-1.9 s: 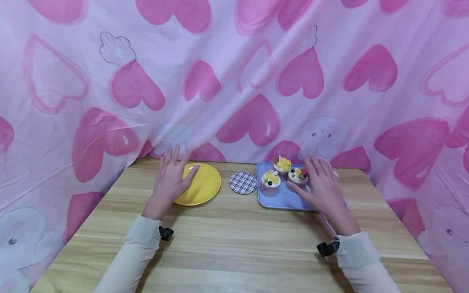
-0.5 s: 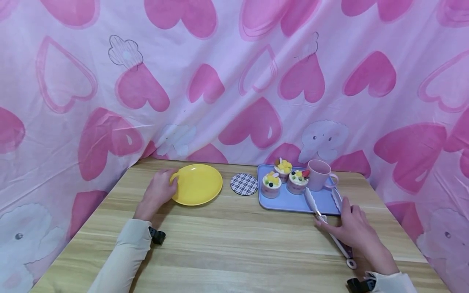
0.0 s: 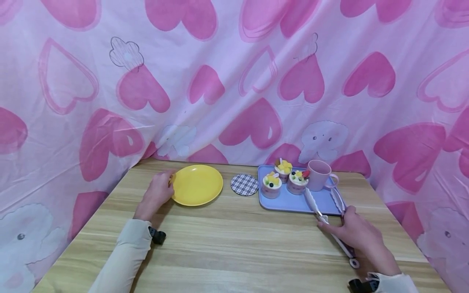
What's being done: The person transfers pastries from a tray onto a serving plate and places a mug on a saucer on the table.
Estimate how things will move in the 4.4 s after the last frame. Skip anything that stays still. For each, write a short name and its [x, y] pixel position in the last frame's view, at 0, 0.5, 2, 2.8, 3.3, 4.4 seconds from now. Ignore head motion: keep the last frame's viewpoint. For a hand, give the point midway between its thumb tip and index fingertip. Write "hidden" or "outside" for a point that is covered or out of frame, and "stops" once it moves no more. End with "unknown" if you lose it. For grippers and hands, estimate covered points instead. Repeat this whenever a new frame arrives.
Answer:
metal tongs with white tips: [333, 221] [333, 220] [324, 213] [322, 213] [320, 212] [317, 209]
right hand: [340, 220] [337, 219] [324, 214] [318, 216] [322, 213] [321, 211]

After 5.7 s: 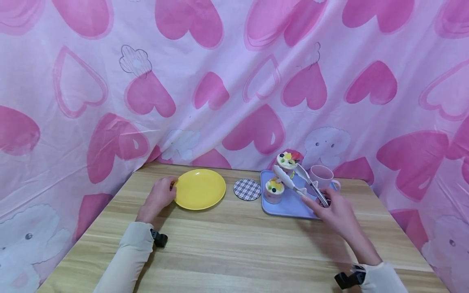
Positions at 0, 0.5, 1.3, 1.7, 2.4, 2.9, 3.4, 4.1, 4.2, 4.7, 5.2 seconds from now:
metal tongs with white tips: [309, 190] [296, 185] [271, 187] [262, 193] [252, 197] [239, 195] [229, 195] [220, 192] [220, 192] [221, 192] [227, 195]
cupcake with strawberry and mixed fruit: [287, 162] [276, 158] [251, 163] [242, 169] [230, 177] [220, 177] [210, 178] [202, 176] stops
right hand: [312, 198] [299, 192] [275, 191] [267, 198] [255, 201] [242, 200] [231, 201] [221, 199] [221, 195] [223, 201] [229, 198]

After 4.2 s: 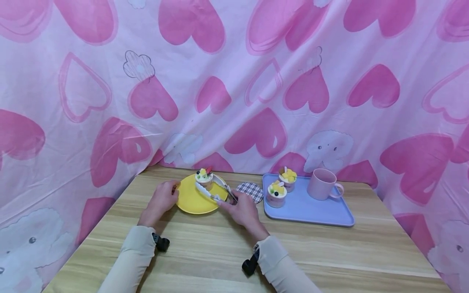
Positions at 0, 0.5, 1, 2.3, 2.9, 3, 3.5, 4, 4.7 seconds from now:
metal tongs with white tips: [222, 195] [223, 195] [229, 198] [249, 205] [256, 208] [257, 208] [259, 210] [265, 209] [284, 206]
right hand: [223, 199] [225, 205] [231, 201] [251, 208] [261, 220] [261, 219] [266, 215] [272, 214] [292, 210]

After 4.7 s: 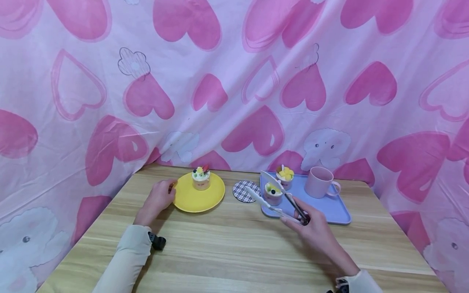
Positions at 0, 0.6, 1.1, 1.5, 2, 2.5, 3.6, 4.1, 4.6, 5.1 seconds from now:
metal tongs with white tips: [281, 204] [294, 204] [294, 208] [294, 209] [293, 209] [289, 208] [277, 206] [277, 205] [264, 205] [250, 204]
cupcake with blueberry and yellow fruit: [273, 193] [273, 193] [273, 193] [274, 191] [273, 190] [269, 190] [256, 191] [255, 189] [243, 189] [228, 190]
right hand: [289, 208] [299, 207] [300, 212] [299, 213] [300, 213] [295, 212] [283, 209] [282, 208] [268, 208] [254, 207]

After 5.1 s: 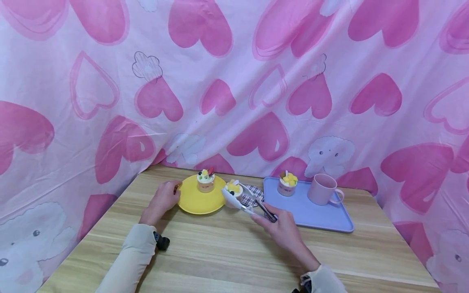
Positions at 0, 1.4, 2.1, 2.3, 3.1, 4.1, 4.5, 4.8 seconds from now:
metal tongs with white tips: [254, 207] [232, 206] [244, 215] [244, 215] [269, 207] [301, 199] [301, 201] [300, 203]
cupcake with blueberry and yellow fruit: [233, 193] [212, 194] stops
right hand: [258, 210] [236, 209] [247, 220] [247, 220] [273, 214] [305, 205] [305, 208] [304, 211]

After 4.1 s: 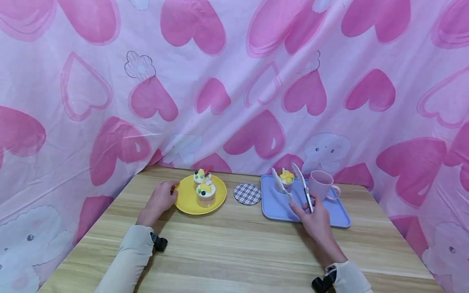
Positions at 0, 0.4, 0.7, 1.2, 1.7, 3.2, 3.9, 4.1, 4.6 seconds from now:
metal tongs with white tips: [298, 196] [298, 199] [297, 201] [298, 201] [295, 200] [267, 204] [256, 203] [252, 203] [243, 203]
cupcake with mango cubes: [285, 181] [285, 181] [285, 181] [285, 181] [281, 181] [251, 184] [239, 185] [235, 185] [225, 184]
right hand: [301, 202] [302, 205] [301, 208] [301, 208] [298, 207] [274, 209] [261, 208] [258, 207] [249, 206]

